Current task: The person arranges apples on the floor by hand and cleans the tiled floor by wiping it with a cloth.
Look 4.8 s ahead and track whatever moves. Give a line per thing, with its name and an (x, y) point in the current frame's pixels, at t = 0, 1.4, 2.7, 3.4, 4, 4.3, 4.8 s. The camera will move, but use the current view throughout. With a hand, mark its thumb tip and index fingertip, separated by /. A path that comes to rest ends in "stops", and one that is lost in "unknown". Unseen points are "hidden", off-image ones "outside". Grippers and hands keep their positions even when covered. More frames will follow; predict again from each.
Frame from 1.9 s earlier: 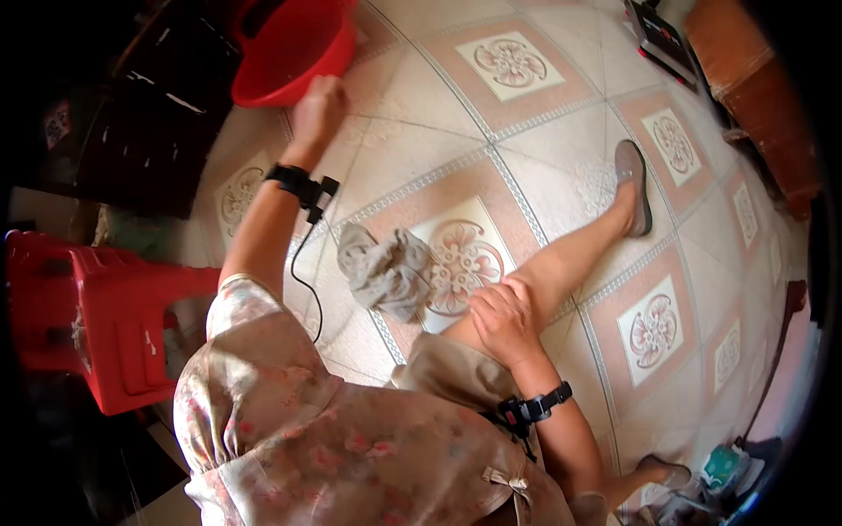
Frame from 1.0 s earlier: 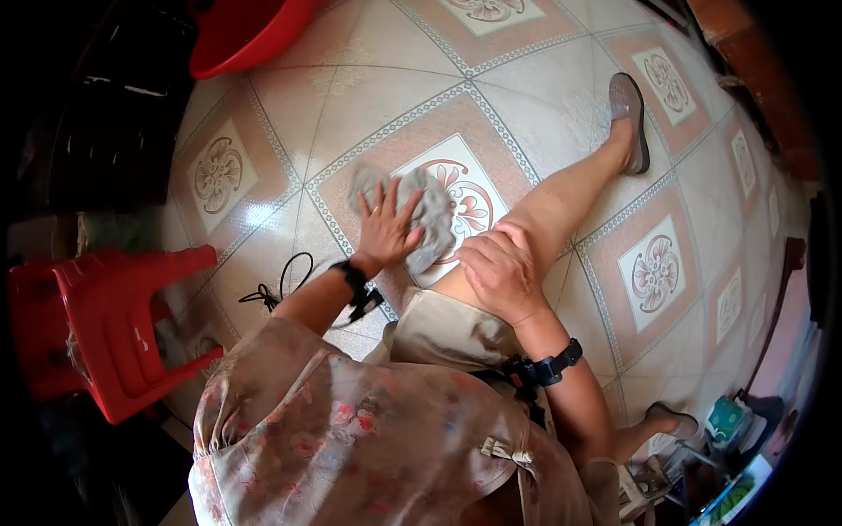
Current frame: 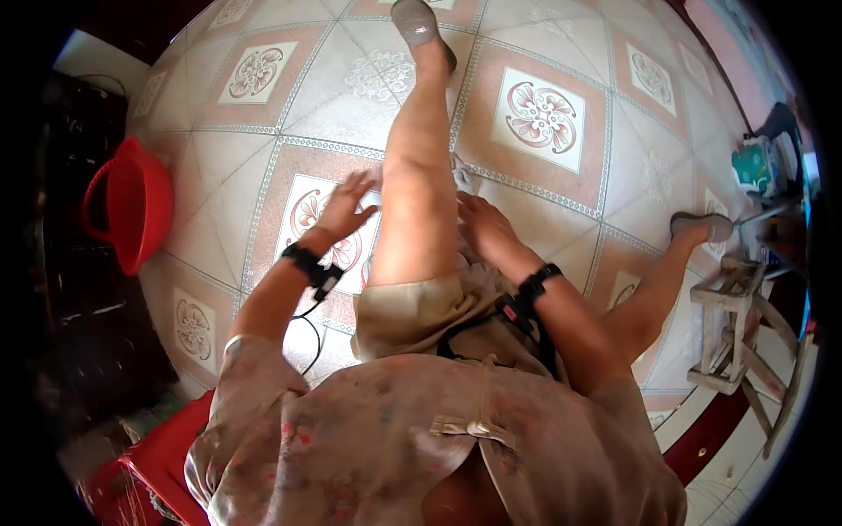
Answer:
grey-white cleaning cloth: (460, 191) (551, 125) (656, 217) (554, 103) (489, 184) (507, 113) (542, 79)
left hand: (371, 207)/(372, 178) (541, 195)/(543, 162) (656, 99)/(648, 90) (542, 151)/(535, 123) (478, 216)/(476, 197) (491, 141)/(484, 126) (514, 141)/(511, 112)
right hand: (465, 224)/(451, 205) (551, 166)/(553, 147) (640, 233)/(655, 225) (529, 144)/(531, 123) (487, 231)/(485, 202) (500, 151)/(499, 126) (533, 103)/(533, 85)

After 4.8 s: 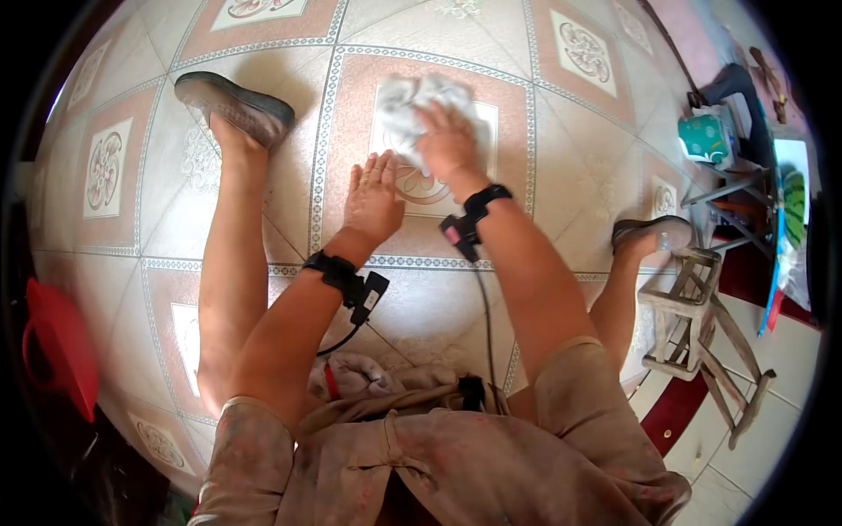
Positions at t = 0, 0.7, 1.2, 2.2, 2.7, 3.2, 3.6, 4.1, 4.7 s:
grey-white cleaning cloth: (429, 112) (412, 296) (370, 309) (342, 220) (473, 217) (517, 99) (413, 114) (514, 206) (393, 218)
left hand: (399, 203)/(390, 161) (385, 363)/(388, 340) (367, 347)/(360, 332) (342, 260)/(334, 240) (289, 240)/(271, 212) (296, 228)/(268, 200) (296, 230)/(265, 204) (294, 243)/(270, 214) (295, 244)/(271, 216)
right hand: (422, 137)/(420, 107) (424, 327)/(405, 301) (376, 334)/(349, 322) (355, 254)/(332, 232) (477, 249)/(473, 218) (504, 110)/(514, 94) (403, 138)/(408, 114) (495, 214)/(516, 199) (404, 197)/(401, 183)

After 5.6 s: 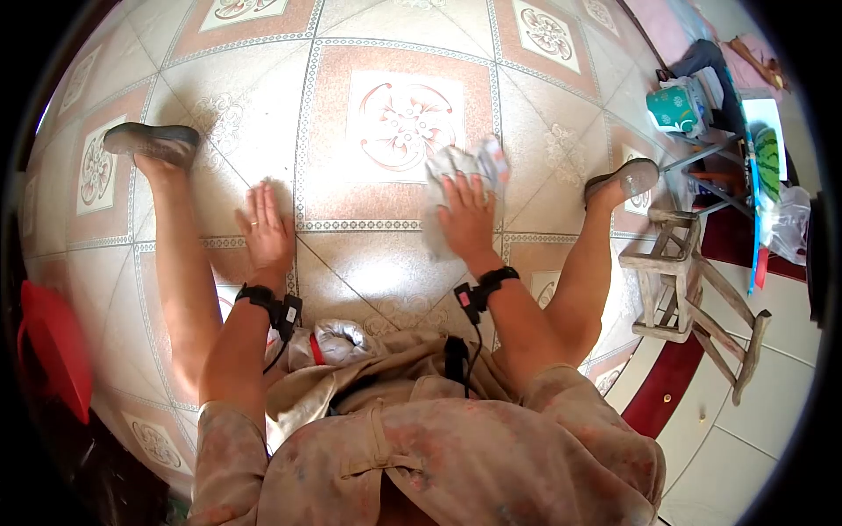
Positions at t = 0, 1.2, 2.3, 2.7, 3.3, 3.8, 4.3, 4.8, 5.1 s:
grey-white cleaning cloth: (463, 188) (448, 112) (401, 127) (402, 98) (343, 262) (284, 157) (305, 181) (347, 254) (343, 171)
left hand: (290, 217)/(276, 186) (357, 235)/(354, 200) (396, 202)/(385, 160) (390, 155)/(381, 113) (335, 297)/(325, 278) (279, 159)/(266, 148) (295, 194)/(281, 189) (339, 287)/(335, 280) (331, 184)/(328, 183)
right hand: (441, 205)/(442, 177) (418, 117)/(422, 92) (413, 157)/(411, 124) (413, 116)/(401, 91) (356, 277)/(335, 268) (315, 163)/(294, 144) (330, 191)/(306, 178) (368, 282)/(347, 255) (357, 184)/(339, 160)

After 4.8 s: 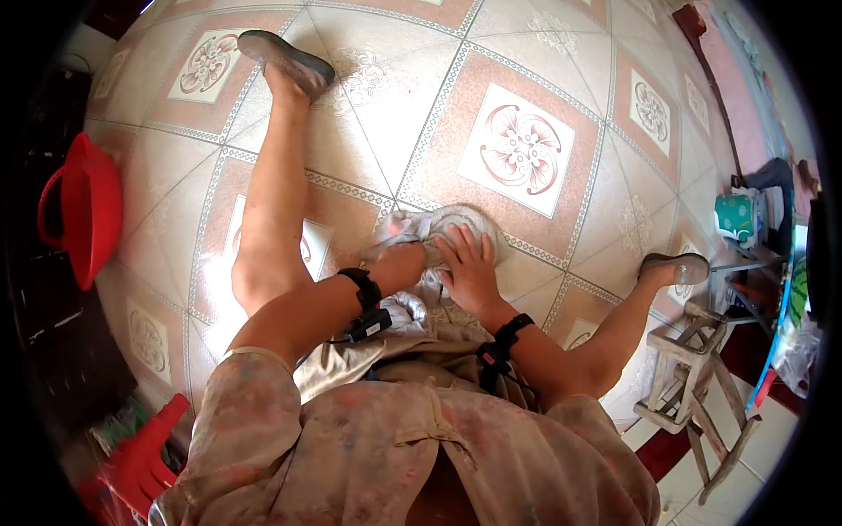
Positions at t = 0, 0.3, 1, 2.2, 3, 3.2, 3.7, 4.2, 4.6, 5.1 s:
grey-white cleaning cloth: (438, 237) (459, 164) (476, 181) (477, 182) (478, 180) (480, 181) (481, 181) (474, 182) (464, 203) (466, 198)
left hand: (417, 263)/(415, 256) (446, 171)/(441, 170) (405, 96)/(378, 72) (416, 79)/(428, 63) (418, 96)/(408, 91) (416, 92)/(412, 88) (411, 85)/(406, 84) (286, 84)/(286, 82) (93, 171)/(93, 166) (27, 253)/(29, 254)
right hand: (447, 268)/(440, 237) (468, 180)/(461, 153) (492, 198)/(485, 178) (492, 198)/(485, 178) (493, 199)/(487, 177) (493, 198)/(487, 177) (493, 197)/(488, 179) (494, 199)/(486, 178) (486, 232)/(483, 206) (487, 238)/(487, 209)

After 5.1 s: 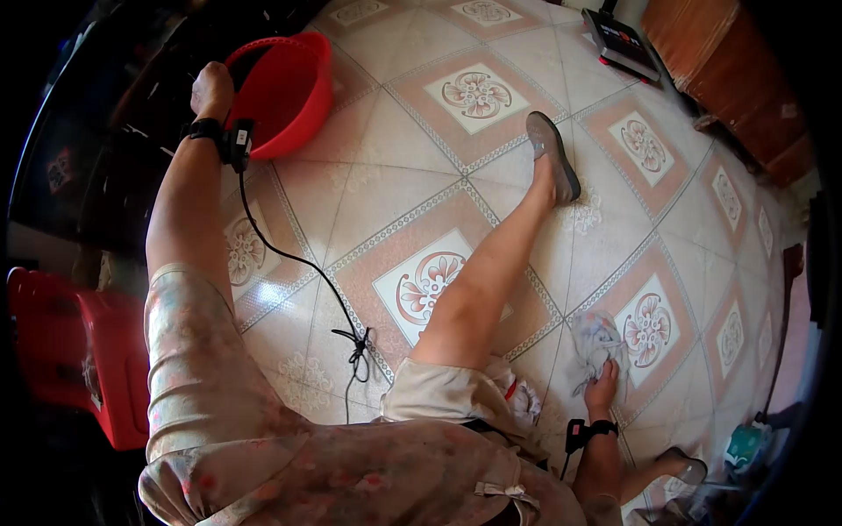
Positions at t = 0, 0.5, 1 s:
left hand: (223, 65)/(221, 68) (242, 90)/(242, 87) (546, 116)/(546, 112)

